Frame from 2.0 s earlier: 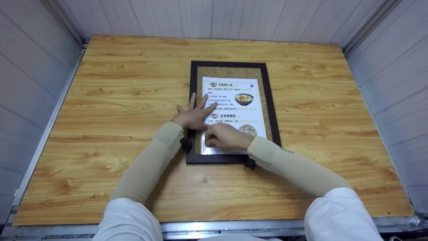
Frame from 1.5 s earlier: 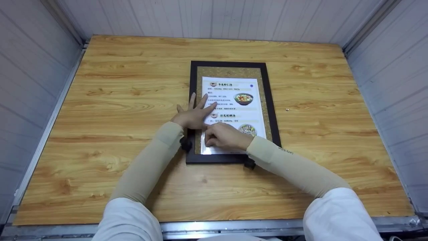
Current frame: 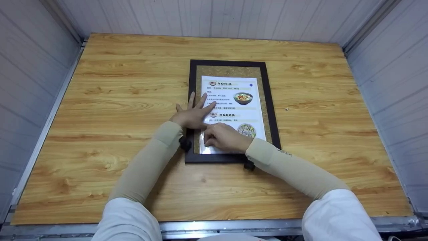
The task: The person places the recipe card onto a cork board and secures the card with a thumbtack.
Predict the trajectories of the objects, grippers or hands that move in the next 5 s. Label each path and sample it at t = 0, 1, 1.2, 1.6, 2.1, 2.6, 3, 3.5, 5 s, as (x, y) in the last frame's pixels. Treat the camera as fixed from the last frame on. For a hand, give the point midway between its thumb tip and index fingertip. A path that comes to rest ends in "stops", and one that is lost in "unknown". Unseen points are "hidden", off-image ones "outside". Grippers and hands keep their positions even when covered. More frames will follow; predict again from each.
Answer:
right hand: (203, 143) (208, 142) (208, 143) (207, 142) (208, 143) (208, 142) (207, 142) (207, 143) (239, 113)

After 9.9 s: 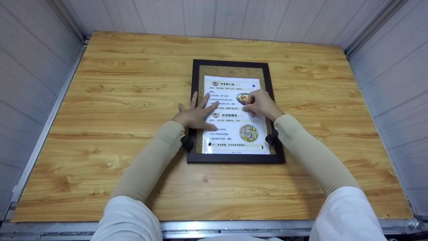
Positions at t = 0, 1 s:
right hand: (243, 107) (228, 95)

